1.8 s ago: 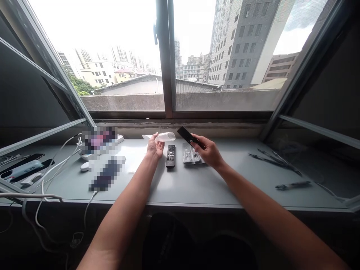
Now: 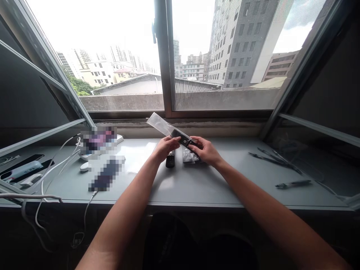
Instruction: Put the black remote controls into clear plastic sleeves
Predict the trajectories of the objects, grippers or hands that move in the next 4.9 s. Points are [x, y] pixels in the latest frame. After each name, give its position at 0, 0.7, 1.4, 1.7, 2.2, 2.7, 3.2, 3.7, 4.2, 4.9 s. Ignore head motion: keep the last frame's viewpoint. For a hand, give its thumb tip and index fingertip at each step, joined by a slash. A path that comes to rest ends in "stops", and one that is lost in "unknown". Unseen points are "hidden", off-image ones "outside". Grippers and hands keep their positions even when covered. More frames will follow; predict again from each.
black remote control: [183, 139] [177, 136] [174, 134] [170, 134] [165, 131] [179, 135] [181, 142] [184, 143] [182, 139] [179, 154]
clear plastic sleeve: [166, 128] [169, 131] [167, 131] [167, 132] [167, 133] [179, 135] [181, 141] [184, 142] [181, 138] [179, 153]
left hand: [180, 138]/[178, 138] [184, 140]/[184, 141] [173, 132]/[171, 132] [175, 133]/[172, 133] [176, 132]/[173, 133] [186, 143]/[185, 141] [179, 135]/[180, 137] [185, 141]/[190, 140] [178, 133]/[182, 139] [174, 149]/[176, 145]
right hand: [189, 146]/[189, 138] [190, 143]/[192, 142] [191, 141]/[194, 139] [190, 144]/[188, 141] [193, 140]/[191, 137] [186, 148]/[188, 153] [184, 155]/[183, 155] [190, 146]/[189, 144] [187, 148]/[187, 136] [182, 163]/[178, 156]

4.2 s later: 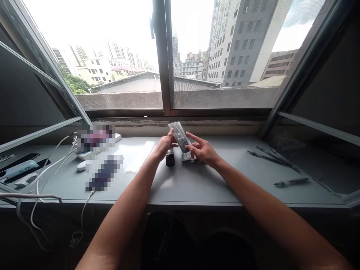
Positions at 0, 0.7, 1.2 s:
black remote control: [181, 137] [178, 152] [177, 152]
clear plastic sleeve: [180, 137] [178, 152] [177, 152]
left hand: [177, 131]/[181, 138] [173, 148]/[174, 144] [158, 144]/[157, 145]
right hand: [186, 147]/[185, 134] [181, 161]/[177, 155] [182, 163]/[179, 158]

